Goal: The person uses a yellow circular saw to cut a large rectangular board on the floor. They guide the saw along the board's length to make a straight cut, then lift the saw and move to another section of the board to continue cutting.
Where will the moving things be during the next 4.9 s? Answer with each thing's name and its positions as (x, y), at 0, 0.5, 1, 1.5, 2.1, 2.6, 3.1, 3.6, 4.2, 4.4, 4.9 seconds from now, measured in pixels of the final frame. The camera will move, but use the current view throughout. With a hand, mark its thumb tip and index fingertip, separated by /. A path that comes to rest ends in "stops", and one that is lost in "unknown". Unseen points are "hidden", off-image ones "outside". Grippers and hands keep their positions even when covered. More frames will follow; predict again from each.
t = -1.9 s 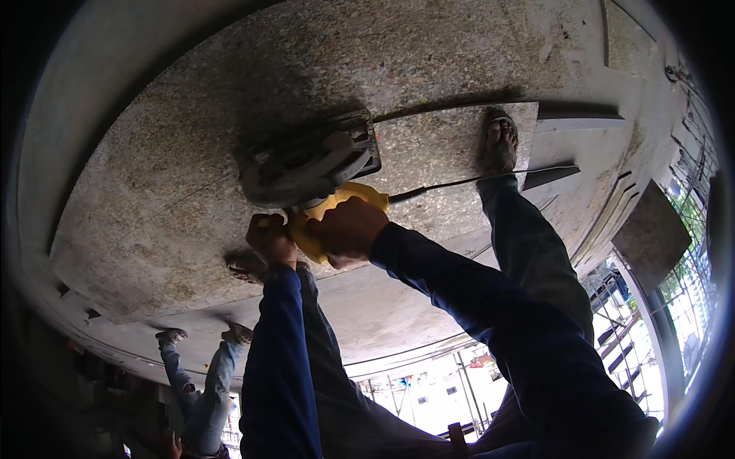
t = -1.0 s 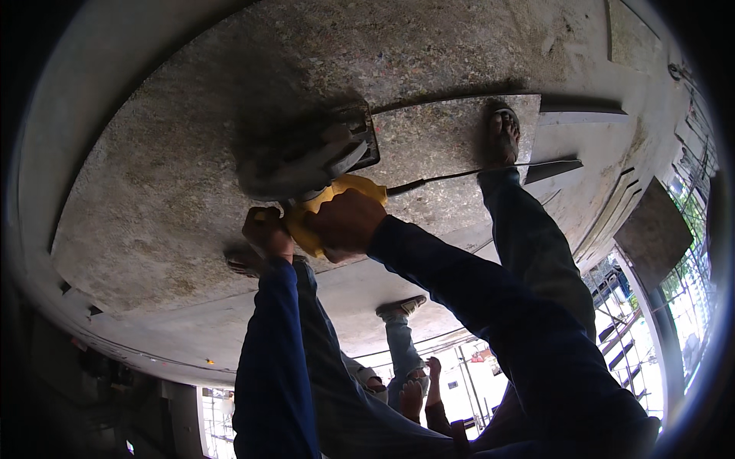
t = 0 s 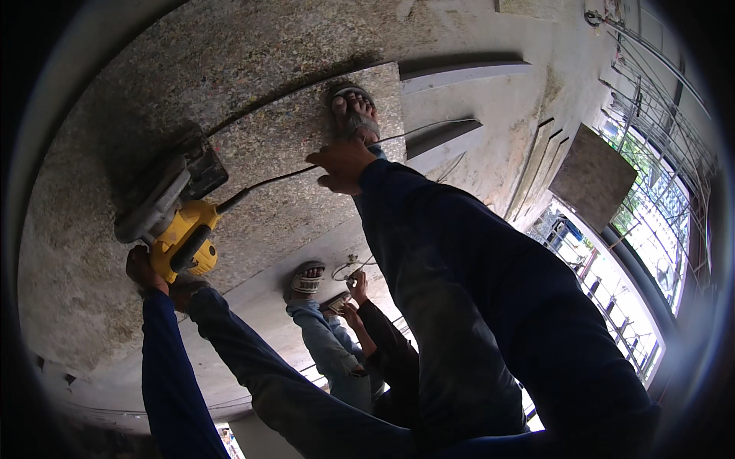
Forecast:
black power cord: (316, 168) (356, 162) (354, 182) (276, 178) stops
left hand: (141, 246)/(147, 248) (139, 247)/(144, 249) (146, 245)/(148, 245) (150, 240)/(150, 241) (152, 237)/(158, 239) (159, 238)/(160, 240) (163, 239)/(162, 245) (163, 240)/(163, 246) (158, 245)/(158, 251) (158, 247)/(158, 253) (154, 253)/(154, 259)
right hand: (323, 182)/(311, 163) (480, 146)/(480, 143) (482, 236)/(488, 238) (327, 129)/(325, 124) (290, 208)/(280, 180) (203, 256)/(194, 245) (208, 259)/(198, 245) (207, 258)/(199, 248) (203, 262)/(195, 253) (202, 265)/(193, 254) (192, 270)/(187, 262)

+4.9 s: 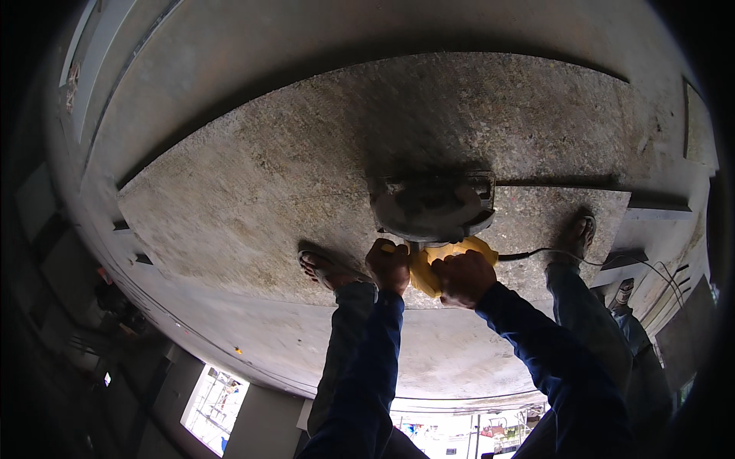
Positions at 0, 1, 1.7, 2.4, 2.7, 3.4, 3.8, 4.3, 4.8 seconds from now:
yellow circular saw: (436, 227) (405, 230) (395, 226) (390, 230) (384, 229) (368, 232) (359, 233) (345, 234) (332, 234)
left hand: (400, 247)/(395, 251) (369, 249)/(367, 253) (369, 243)/(366, 245) (358, 245)/(355, 248) (350, 246)/(349, 247) (337, 250)/(335, 252) (328, 251)/(327, 253) (315, 252)/(312, 256) (304, 252)/(301, 253)
right hand: (444, 285)/(443, 276) (411, 287)/(410, 277) (409, 288)/(405, 274) (399, 287)/(395, 274) (393, 288)/(390, 275) (372, 290)/(370, 277) (363, 287)/(362, 275) (347, 289)/(344, 278) (334, 288)/(330, 276)

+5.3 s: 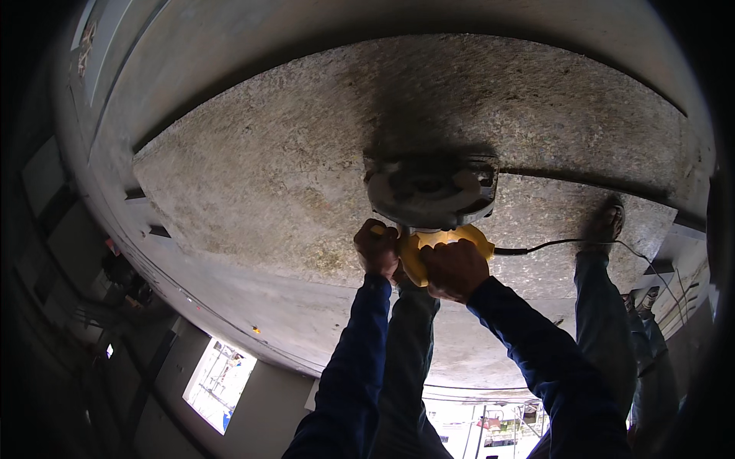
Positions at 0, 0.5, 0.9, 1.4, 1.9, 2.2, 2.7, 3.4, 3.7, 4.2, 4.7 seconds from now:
yellow circular saw: (433, 213) (414, 213) (396, 212) (377, 212) (377, 205) (379, 209) (373, 212) (351, 210) (345, 210) (336, 209) (326, 209)
left hand: (390, 230)/(388, 232) (369, 229)/(367, 230) (353, 228)/(352, 228) (337, 227)/(334, 228) (345, 220)/(344, 221) (345, 224)/(343, 228) (342, 226)/(338, 229) (320, 226)/(318, 227) (314, 225)/(311, 228) (305, 224)/(303, 227) (297, 223)/(296, 225)
right hand: (434, 275)/(433, 262) (411, 273)/(409, 260) (392, 271)/(392, 262) (372, 268)/(373, 259) (378, 265)/(380, 254) (378, 265)/(378, 256) (376, 268)/(375, 257) (354, 269)/(349, 256) (348, 267)/(345, 256) (337, 268)/(332, 254) (328, 266)/(323, 254)

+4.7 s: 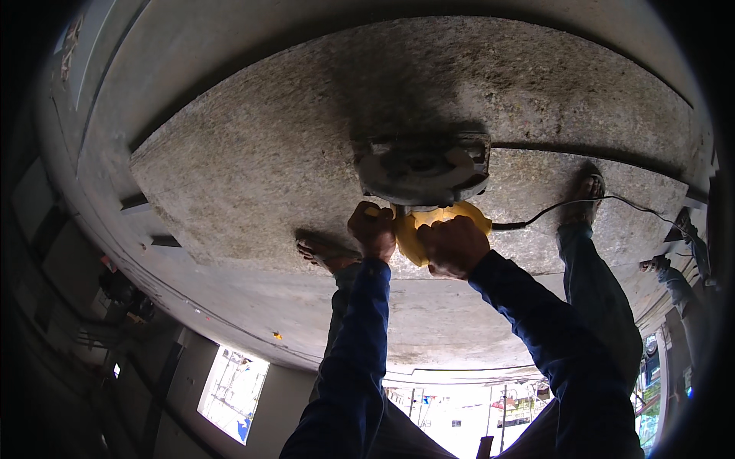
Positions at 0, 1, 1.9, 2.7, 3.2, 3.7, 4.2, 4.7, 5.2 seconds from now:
yellow circular saw: (425, 192) (388, 195) (357, 197) (336, 198) (333, 195) (336, 194) (326, 195) (319, 198) (319, 197)
left hand: (385, 211)/(382, 214) (348, 215)/(346, 218) (319, 216)/(318, 219) (301, 217)/(301, 218) (305, 208)/(305, 210) (305, 208)/(305, 211) (301, 213)/(297, 215) (293, 214)/(291, 217) (293, 216)/(291, 218)
right hand: (434, 257)/(430, 243) (391, 256)/(387, 244) (358, 257)/(354, 243) (337, 255)/(332, 243) (346, 246)/(343, 237) (342, 250)/(338, 237) (334, 251)/(331, 241) (330, 256)/(324, 242) (323, 252)/(320, 243)

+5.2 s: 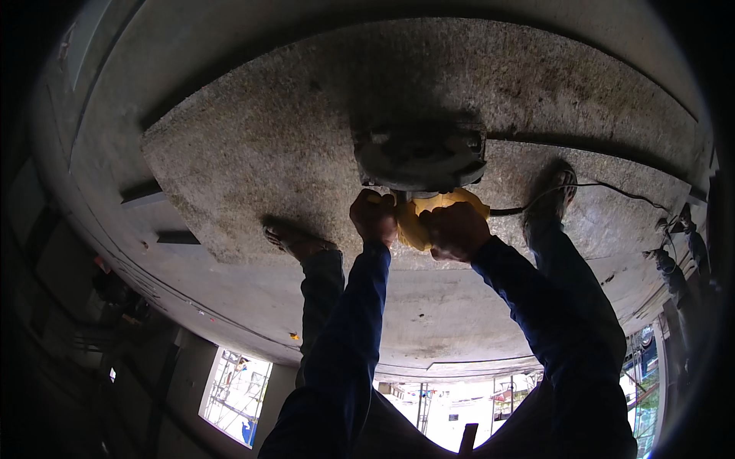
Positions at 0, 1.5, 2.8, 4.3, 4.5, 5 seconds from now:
yellow circular saw: (423, 179) (418, 179) (383, 182) (344, 184) (338, 184) (335, 182)
left hand: (383, 200)/(381, 202) (377, 201)/(374, 204) (346, 201)/(344, 202) (311, 206)/(311, 207) (305, 205)/(304, 207) (311, 197)/(308, 200)
right hand: (432, 238)/(428, 228) (427, 240)/(422, 229) (390, 241)/(388, 231) (347, 240)/(348, 235) (340, 240)/(342, 236) (348, 239)/(344, 226)

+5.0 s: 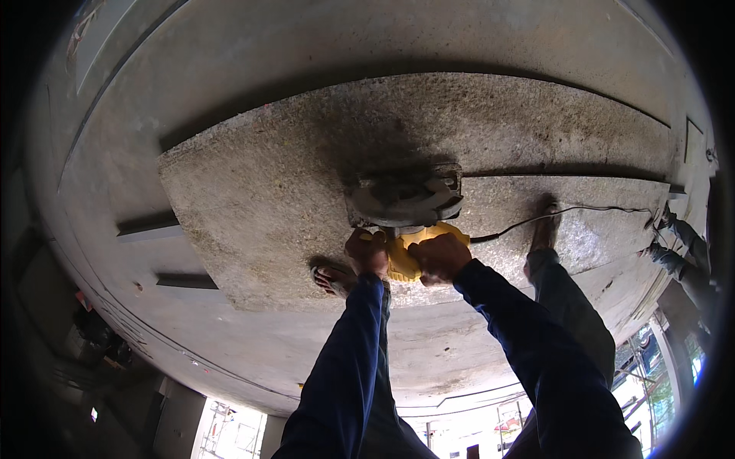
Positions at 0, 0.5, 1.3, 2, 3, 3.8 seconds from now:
yellow circular saw: (407, 217) (408, 220) (394, 223) (372, 224) (348, 227) (335, 229)
left hand: (379, 233)/(374, 236) (378, 239)/(374, 243) (363, 242)/(358, 246) (341, 245)/(338, 250) (316, 247)/(313, 250) (303, 247)/(301, 248)
right hand: (424, 271)/(419, 259) (424, 273)/(420, 263) (408, 275)/(405, 265) (384, 276)/(383, 269) (358, 283)/(354, 270) (343, 281)/(339, 271)

